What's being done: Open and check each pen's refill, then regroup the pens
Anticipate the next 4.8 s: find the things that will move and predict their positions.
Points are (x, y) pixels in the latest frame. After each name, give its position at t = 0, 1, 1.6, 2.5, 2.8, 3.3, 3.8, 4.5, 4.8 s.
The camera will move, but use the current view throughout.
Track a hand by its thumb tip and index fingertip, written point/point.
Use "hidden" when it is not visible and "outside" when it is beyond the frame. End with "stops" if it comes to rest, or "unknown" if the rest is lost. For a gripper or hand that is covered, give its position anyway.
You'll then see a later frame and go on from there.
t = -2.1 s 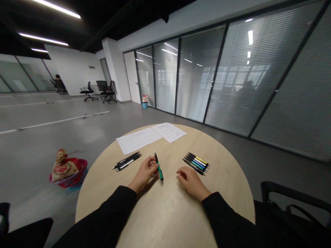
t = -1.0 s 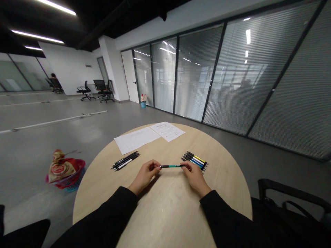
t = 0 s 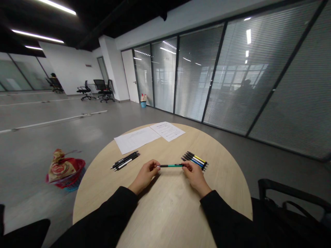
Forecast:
left hand: (162, 168)/(159, 167) (161, 164)/(158, 171) (161, 163)/(158, 172) (161, 167)/(159, 165) (161, 167)/(159, 167) (161, 164)/(157, 170) (160, 163)/(157, 172) (160, 162)/(155, 175) (160, 163)/(158, 172)

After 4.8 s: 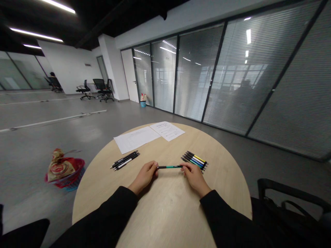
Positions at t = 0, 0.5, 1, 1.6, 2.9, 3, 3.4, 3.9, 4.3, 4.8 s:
left hand: (160, 163)/(158, 172) (162, 169)/(160, 168) (162, 168)/(160, 170) (159, 163)/(158, 173) (161, 164)/(157, 173) (160, 162)/(157, 172) (161, 167)/(160, 165) (160, 163)/(158, 172) (161, 167)/(160, 165) (161, 165)/(159, 168)
right hand: (184, 167)/(179, 165) (183, 167)/(180, 164) (182, 168)/(178, 167) (180, 172)/(175, 171) stops

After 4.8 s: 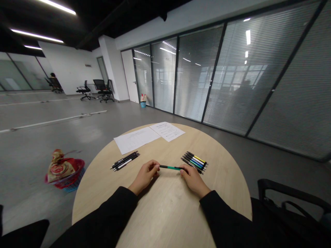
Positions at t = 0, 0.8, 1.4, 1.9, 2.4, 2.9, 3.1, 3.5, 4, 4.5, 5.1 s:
green and black pen: (170, 167) (171, 167) (172, 166) (173, 165) (173, 165) (172, 165) (172, 166) (172, 167) (173, 165) (179, 160) (175, 167)
thin pen refill: hidden hidden (159, 165) (160, 163) (160, 164) (160, 164) (160, 165) (159, 166) (159, 163) (155, 157) (159, 160)
left hand: (161, 165)/(159, 168) (160, 166)/(158, 167) (158, 165)/(157, 164) (156, 165)/(155, 172) (155, 170)/(156, 171) (156, 171)/(158, 172) (157, 171)/(159, 168) (159, 167)/(160, 169) (157, 163)/(156, 167) (148, 158)/(148, 160) (153, 161)/(152, 164)
right hand: (181, 170)/(177, 170) (182, 171)/(177, 169) (182, 169)/(178, 168) (183, 169)/(179, 168) (183, 168)/(179, 168) (183, 169)/(178, 167) (183, 169)/(179, 168) (183, 169)/(178, 169) (184, 168)/(180, 167) (188, 164)/(185, 162) (184, 172)/(180, 169)

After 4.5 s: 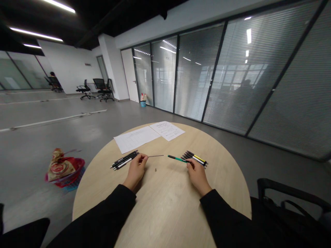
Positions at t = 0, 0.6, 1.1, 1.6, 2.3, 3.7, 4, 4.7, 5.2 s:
green and black pen: (178, 159) (175, 167) (174, 168) (174, 168) (173, 167) (174, 168) (174, 168) (174, 168) (177, 162)
thin pen refill: (155, 156) (159, 159) (161, 161) (165, 165) hidden (168, 170) (168, 170) (169, 176) (167, 171)
left hand: (148, 157)/(148, 160) (152, 160)/(152, 163) (154, 161)/(153, 165) (158, 165)/(157, 168) (154, 163)/(154, 166) (149, 162)/(151, 165) (150, 161)/(151, 167) (163, 174)/(165, 173) (162, 171)/(162, 174)
right hand: (188, 164)/(185, 161) (184, 171)/(180, 168) (183, 174)/(178, 170) (180, 171)/(178, 168) (182, 171)/(181, 173) (186, 168)/(182, 168) (186, 168)/(181, 168) (184, 171)/(183, 173) (186, 168)/(184, 168)

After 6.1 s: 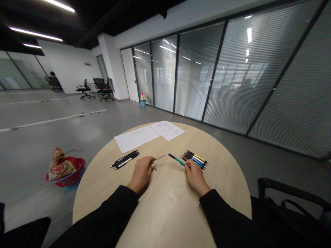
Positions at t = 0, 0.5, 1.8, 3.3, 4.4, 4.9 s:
green and black pen: (177, 161) (177, 160) (172, 165) stops
left hand: (152, 163)/(155, 161) (151, 163)/(155, 161) (156, 163)/(158, 163) (152, 166)/(156, 169) (153, 163)/(154, 163) (153, 163)/(154, 163)
right hand: (187, 167)/(185, 166) (187, 166)/(185, 166) (182, 169)/(178, 169) stops

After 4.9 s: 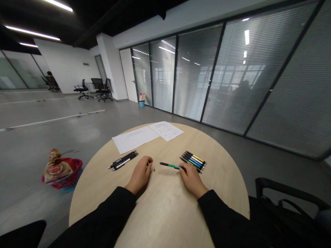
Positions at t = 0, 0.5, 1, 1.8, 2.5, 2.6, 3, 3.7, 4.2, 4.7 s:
left hand: (151, 164)/(152, 164) (154, 164)/(155, 166) (156, 166)/(157, 168) (157, 164)/(157, 166) (157, 164)/(155, 166) (158, 164)/(156, 167) (152, 168)/(157, 164) (156, 168)/(156, 169) (153, 160)/(149, 171) (155, 161)/(149, 172)

